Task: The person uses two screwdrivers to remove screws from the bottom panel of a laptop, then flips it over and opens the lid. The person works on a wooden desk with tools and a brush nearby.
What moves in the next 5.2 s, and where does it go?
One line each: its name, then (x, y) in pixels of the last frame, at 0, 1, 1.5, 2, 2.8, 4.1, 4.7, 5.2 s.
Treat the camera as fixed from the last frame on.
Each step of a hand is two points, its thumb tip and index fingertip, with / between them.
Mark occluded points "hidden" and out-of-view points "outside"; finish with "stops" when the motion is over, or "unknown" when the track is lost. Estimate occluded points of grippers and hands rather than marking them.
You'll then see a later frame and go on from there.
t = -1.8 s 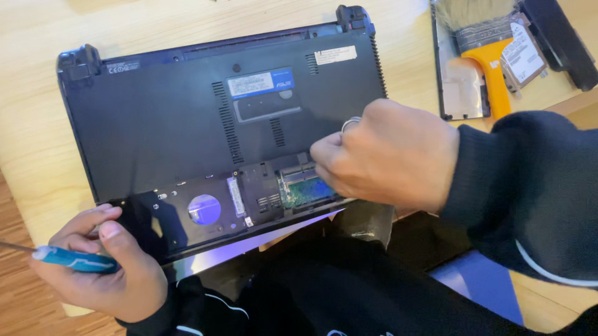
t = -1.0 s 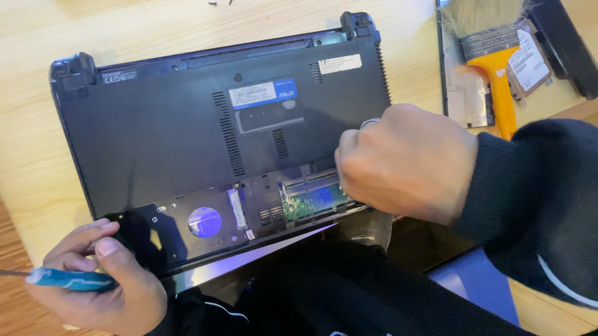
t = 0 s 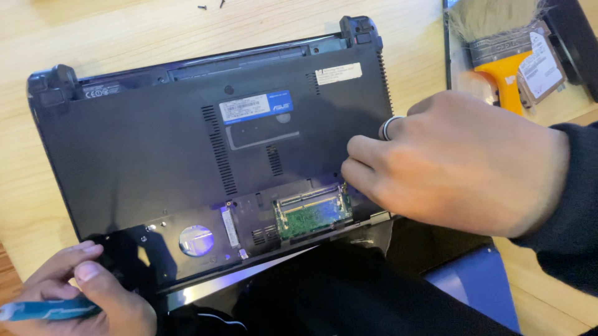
teal-handled screwdriver: (42, 309) (42, 311) (42, 314) (44, 309) hidden (37, 306) (23, 321) (20, 327)
red precision screwdriver: hidden hidden hidden (412, 94) (368, 162) (354, 169) hidden hidden
left hand: (78, 253)/(74, 273) (80, 253)/(73, 282) (84, 261)/(76, 276) (81, 255)/(76, 274) (69, 295)/(79, 281) (72, 263)/(63, 290) (52, 296)/(49, 300) (62, 294)/(55, 320)
right hand: (389, 155)/(398, 173) (371, 180)/(380, 194) (381, 163)/(380, 186) (414, 104)/(422, 85) (384, 174)/(376, 152) (354, 177)/(395, 184) (342, 200)/(372, 185) (343, 184)/(363, 192)

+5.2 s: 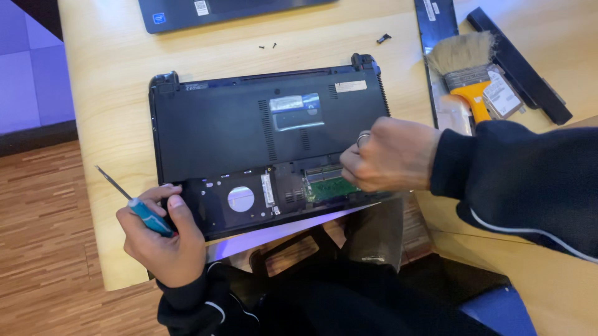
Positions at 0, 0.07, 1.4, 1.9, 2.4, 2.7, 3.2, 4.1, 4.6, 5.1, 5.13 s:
red precision screwdriver: hidden hidden hidden hidden hidden (379, 115) (362, 153) (360, 145) (348, 147) (415, 82) (419, 72)
right hand: (358, 158)/(373, 165) (359, 156)/(374, 162) (377, 134)/(369, 143) (422, 47)/(441, 50) (389, 43)/(393, 42) (377, 131)/(377, 119) (359, 160)/(363, 147) (358, 154)/(365, 145) (355, 154)/(365, 151) (387, 107)/(415, 102) (391, 98)/(421, 94)

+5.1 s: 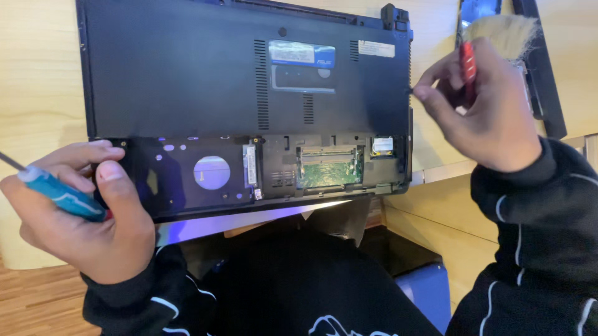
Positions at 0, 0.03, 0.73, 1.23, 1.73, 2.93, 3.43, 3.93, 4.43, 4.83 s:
teal-handled screwdriver: (49, 188) (48, 186) (53, 200) hidden hidden (300, 128) (269, 140) (34, 208) (177, 237) (210, 201)
red precision screwdriver: (467, 63) (476, 51) (452, 29) (462, 90) (447, 139) (464, 188) (463, 188) (458, 196) (450, 198) (455, 211)
black ASUS laptop: (250, 105) (250, 105) (250, 105) (250, 105) (250, 105) (250, 105) (281, 92) (277, 87) (273, 92) (266, 100)
small black plastic piece: (411, 91) (415, 80) (418, 42) (415, 45) (415, 45) (415, 45) (415, 45) (415, 45) hidden hidden
left hand: (105, 161)/(84, 183) (106, 160)/(84, 183) (77, 171)/(92, 173) unknown
right hand: (418, 86)/(459, 91) (425, 76)/(469, 82) (424, 46)/(443, 41) (457, 92)/(456, 98) (450, 148)/(447, 140) (411, 196)/(446, 183) (408, 196)/(446, 188) (402, 190)/(461, 172) (398, 188)/(435, 191) (418, 198)/(440, 209)

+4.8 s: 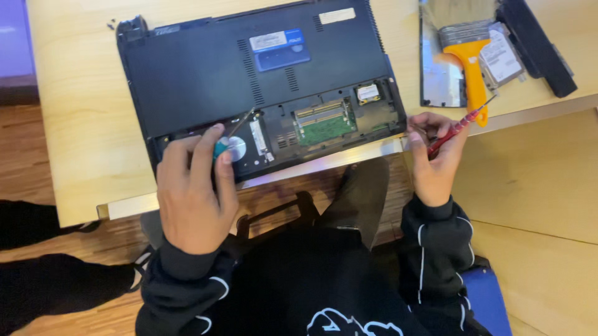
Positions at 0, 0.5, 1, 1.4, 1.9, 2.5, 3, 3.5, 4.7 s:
teal-handled screwdriver: (222, 145) (314, 55) (314, 59) (314, 55) (315, 51) (315, 51) (314, 52) (312, 55) (309, 55)
red precision screwdriver: (454, 131) (463, 136) (465, 96) (433, 77) (437, 75) (434, 87) (419, 98) (420, 88) (394, 88)
black ASUS laptop: (262, 86) (246, 90) stops
left hand: (221, 155)/(221, 127) (307, 64)/(303, 52) (308, 65)/(303, 55) (309, 64)/(305, 50) (309, 57)/(306, 45) (308, 58)/(306, 47) (311, 58)/(306, 47) (309, 64)/(302, 50) (306, 68)/(295, 52)
right hand: (417, 131)/(440, 134) (427, 137)/(443, 140) (458, 103)/(447, 118) (425, 83)/(422, 82) (448, 77)/(424, 86) (422, 91)/(420, 90) (415, 108)/(405, 94) (414, 93)/(414, 83) (399, 87)/(410, 81)

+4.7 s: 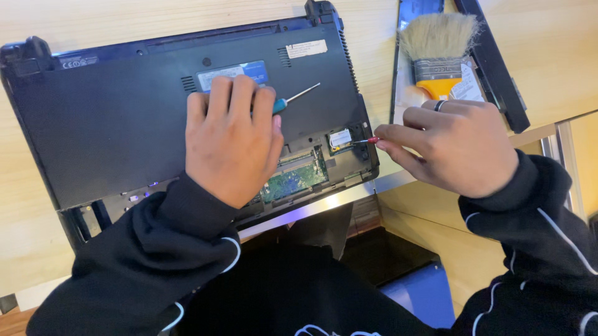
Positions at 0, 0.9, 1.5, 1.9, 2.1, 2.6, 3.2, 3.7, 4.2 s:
teal-handled screwdriver: (280, 104) (279, 106) (279, 107) (279, 107) (279, 107) (280, 106) (283, 103) (283, 105) (330, 144)
red precision screwdriver: (374, 140) (367, 144) hidden hidden hidden (366, 139) (347, 163) (380, 145) (335, 193)
left hand: (277, 117)/(263, 99) (275, 117)/(261, 105) (276, 116)/(261, 99) (276, 117)/(261, 101) (278, 119)/(261, 100) (280, 116)/(261, 98) (277, 115)/(263, 102) (276, 118)/(267, 100) (344, 190)/(349, 171)
right hand: (380, 140)/(391, 134) (366, 139)/(403, 140) (382, 137)/(383, 158) (388, 138)/(381, 149) (388, 138)/(382, 151) (359, 143)/(356, 132) (354, 130)/(374, 139) (382, 147)/(376, 145) (338, 212)/(316, 185)

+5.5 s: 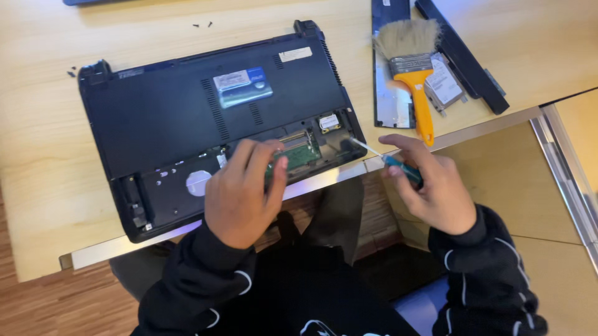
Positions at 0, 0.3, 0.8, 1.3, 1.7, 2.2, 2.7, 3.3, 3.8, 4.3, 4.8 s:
teal-handled screwdriver: (394, 163) (366, 132) (356, 129) (356, 129) (356, 130) (355, 128) (346, 134) stops
red precision screwdriver: (278, 154) (285, 153) (295, 152) hidden hidden hidden hidden hidden hidden hidden hidden
left hand: (282, 161)/(281, 151) (314, 155)/(310, 137) (318, 155)/(318, 134) stops
right hand: (391, 166)/(384, 139) (379, 135)/(371, 134) (377, 137)/(365, 135) (375, 140)/(359, 126) (380, 136)/(361, 126) (376, 136)/(358, 124) (366, 140)/(351, 129) (363, 144)/(353, 132) (363, 146)/(350, 130) (360, 139)/(349, 128) (362, 144)/(350, 130)

